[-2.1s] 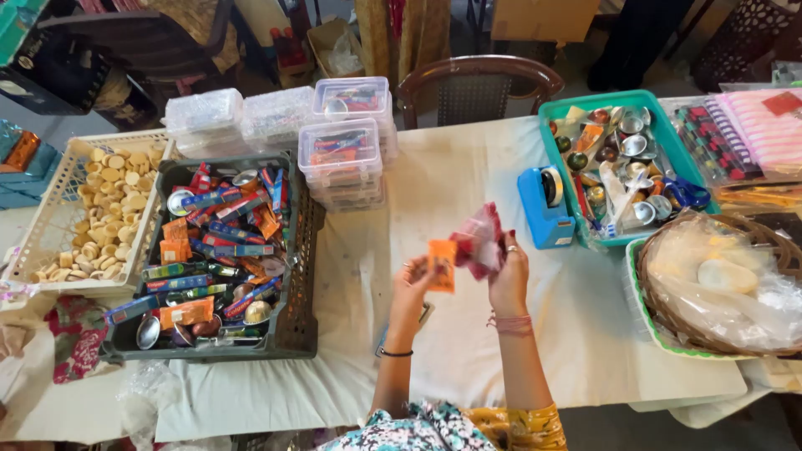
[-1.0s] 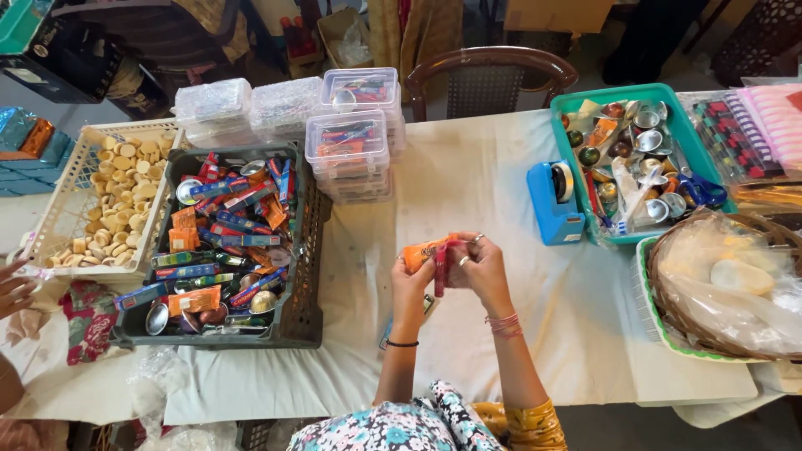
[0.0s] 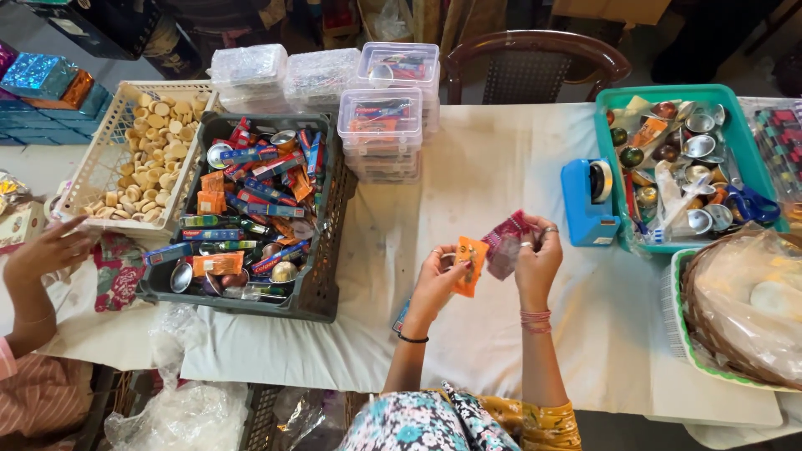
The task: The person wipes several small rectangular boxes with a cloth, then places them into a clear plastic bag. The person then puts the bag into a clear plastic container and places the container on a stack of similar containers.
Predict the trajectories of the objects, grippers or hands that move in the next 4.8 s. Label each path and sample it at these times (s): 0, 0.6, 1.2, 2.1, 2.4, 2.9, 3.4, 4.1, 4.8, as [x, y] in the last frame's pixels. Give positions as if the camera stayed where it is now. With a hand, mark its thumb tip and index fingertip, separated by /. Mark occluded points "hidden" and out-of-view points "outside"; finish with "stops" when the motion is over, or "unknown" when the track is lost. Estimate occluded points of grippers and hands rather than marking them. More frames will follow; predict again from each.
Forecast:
maroon patterned cloth: [505, 243] [473, 245] [480, 252] [505, 230] [473, 240] [488, 259] [501, 242] [441, 247] [464, 239]
small orange box: [470, 266] [469, 272] [470, 279] [457, 254] [452, 255] [456, 252] [473, 242] hidden hidden
left hand: [466, 262]/[462, 250] [473, 260]/[468, 251] [480, 267]/[473, 254] [452, 248]/[447, 240] [452, 251]/[447, 243] [457, 252]/[441, 239] [472, 256]/[466, 226] [415, 239]/[451, 222] [426, 245]/[461, 234]
right hand: [529, 234]/[528, 219] [484, 247]/[483, 228] [486, 255]/[486, 248] [526, 225]/[521, 222] [483, 249]/[486, 238] [493, 248]/[490, 241] [516, 229]/[511, 225] [456, 257]/[453, 238] [460, 252]/[459, 237]

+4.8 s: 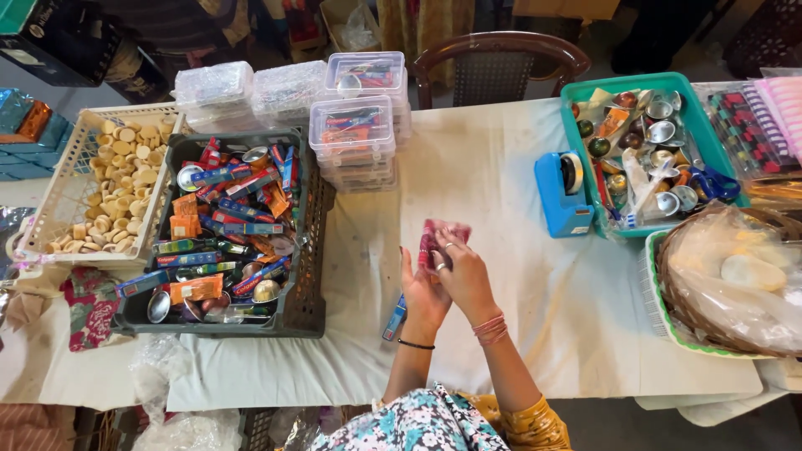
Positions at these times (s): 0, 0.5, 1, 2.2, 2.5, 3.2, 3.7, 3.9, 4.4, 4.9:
maroon patterned cloth: [439, 241] [446, 248] [460, 244] [423, 254] [428, 242] [461, 246] [473, 228] [468, 227] [417, 249] [442, 244]
small orange box: hidden [458, 287] [460, 281] hidden hidden [442, 267] [461, 261] [433, 238] [412, 227] [440, 276]
left hand: [403, 249]/[436, 236] [443, 254]/[461, 261] [461, 268]/[460, 256] [395, 242]/[425, 231] [404, 236]/[437, 219] [443, 258]/[440, 244] [470, 268]/[459, 240] [431, 246]/[437, 234] [394, 242]/[420, 223] [450, 263]/[446, 250]
right hand: [435, 253]/[433, 238] [459, 251]/[457, 238] [466, 238]/[468, 236] [450, 254]/[430, 228] [445, 250]/[435, 216] [468, 245]/[461, 224] [487, 222]/[481, 220] [489, 224]/[484, 212] [429, 254]/[423, 223] [456, 240]/[455, 234]

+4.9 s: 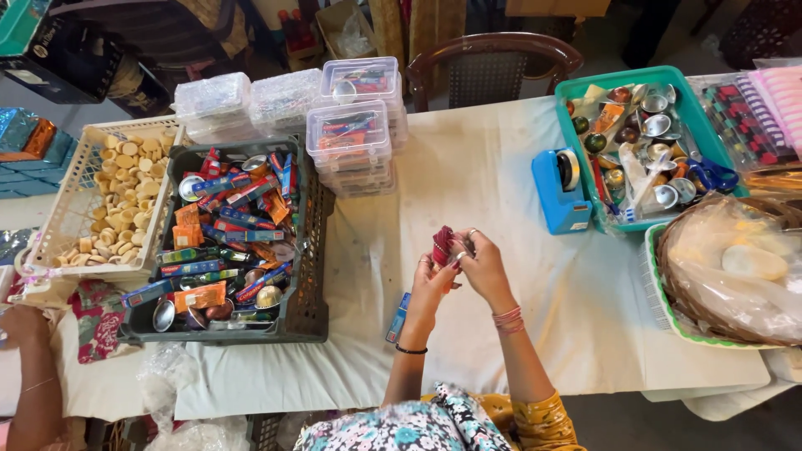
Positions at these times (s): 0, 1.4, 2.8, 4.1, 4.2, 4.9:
maroon patterned cloth: [444, 246] [456, 242] [533, 247] [457, 243] [451, 240] [484, 238]
small orange box: [442, 277] [429, 259] [497, 252] [515, 263] stops
small blue and red toothpaste box: [399, 318] [399, 318] [396, 294] [456, 248] [452, 249] [479, 259]
left hand: [452, 265]/[448, 251] [443, 258]/[434, 250] [394, 315]/[380, 304] [449, 265]/[451, 267] [449, 260]/[445, 263] [469, 284]/[466, 281]
right hand: [457, 241]/[456, 235] [462, 245]/[462, 240] [548, 241]/[546, 247] [472, 241]/[453, 234] [465, 241]/[449, 237] [495, 232]/[481, 225]

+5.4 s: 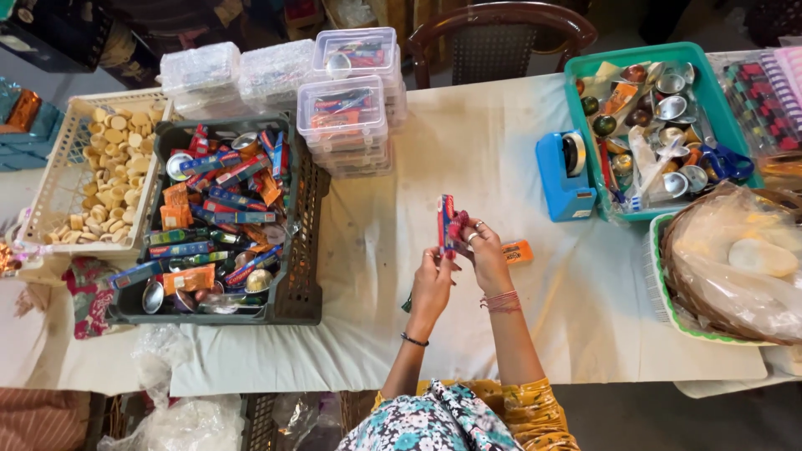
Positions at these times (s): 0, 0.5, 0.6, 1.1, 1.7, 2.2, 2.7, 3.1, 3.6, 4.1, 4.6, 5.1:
maroon patterned cloth: [460, 229] [446, 224] [444, 229] [457, 223] [474, 230] [457, 228] [430, 232] [434, 227] [455, 232] [475, 219] [442, 228] [454, 257]
small blue and red toothpaste box: [446, 224] [457, 237] [455, 237] [462, 237] [474, 253] [466, 247] [455, 215] [446, 213] [460, 227] [457, 248] [449, 222] [435, 249]
left hand: [450, 255]/[449, 254] [448, 268]/[444, 264] [453, 267]/[450, 265] [457, 270]/[463, 272] [464, 281]/[468, 286] [457, 275]/[453, 278] [430, 243]/[447, 258] [443, 248]/[438, 256] [457, 256]/[471, 270] [437, 265]/[447, 275] [430, 243]/[440, 262] [424, 256]/[423, 223]
right hand: [468, 225]/[462, 221] [469, 231]/[468, 209] [474, 228]/[466, 213] [483, 216]/[477, 222] [493, 217]/[475, 208] [476, 217]/[464, 214] [450, 232]/[443, 226] [450, 232]/[442, 227] [481, 214]/[452, 222] [482, 215]/[469, 208] [459, 228]/[445, 234] [445, 248]/[443, 257]

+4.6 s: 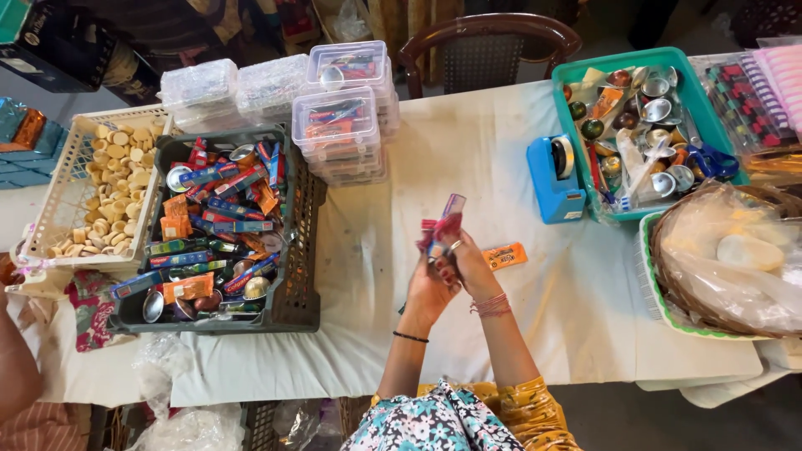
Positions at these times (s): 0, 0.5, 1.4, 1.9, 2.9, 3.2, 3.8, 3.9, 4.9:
maroon patterned cloth: [440, 232] [452, 259] [458, 226] [473, 225] [441, 239] [465, 235] [469, 223] [450, 224] [428, 233]
small blue and red toothpaste box: [446, 225] [433, 252] [462, 257] [467, 253] [423, 219] [441, 246] [441, 224] [441, 220] [446, 224]
left hand: [429, 246]/[438, 265] [422, 259]/[420, 226] [466, 271]/[450, 259] [465, 274]/[455, 256] [434, 253]/[393, 231] [431, 254]/[422, 239] [441, 250]/[426, 251] [441, 246]/[424, 247] [449, 253]/[440, 259]
right hand: [456, 231]/[443, 238] [443, 251]/[441, 260] [469, 221]/[463, 215] [488, 219]/[476, 218] [451, 236]/[438, 226] [459, 236]/[455, 229] [491, 225]/[478, 212] [468, 229]/[449, 222] [460, 233]/[446, 225]

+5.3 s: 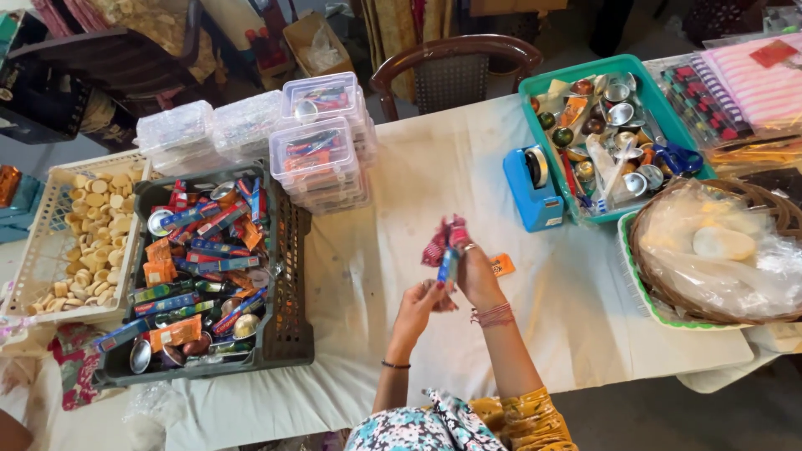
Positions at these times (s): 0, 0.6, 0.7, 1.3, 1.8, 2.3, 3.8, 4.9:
maroon patterned cloth: [445, 241] [439, 260] [439, 262] [428, 241] [422, 248] [413, 253] [438, 248] [423, 258]
small blue and red toothpaste box: [447, 264] [403, 248] [404, 265] [434, 257] [432, 231] [419, 226] [428, 258] [426, 240]
left hand: [441, 286]/[450, 294] [419, 273]/[381, 246] [414, 272]/[370, 250] [438, 269]/[422, 260] [425, 264]/[416, 262] [418, 265]/[423, 267] [430, 280]/[420, 266] [427, 272]/[416, 265]
right hand: [469, 236]/[453, 231] [436, 257]/[433, 263] [440, 262]/[440, 268] [439, 247]/[430, 244] [442, 248]/[429, 245] [436, 259]/[428, 247] [450, 244]/[434, 245] [429, 259]/[420, 258]

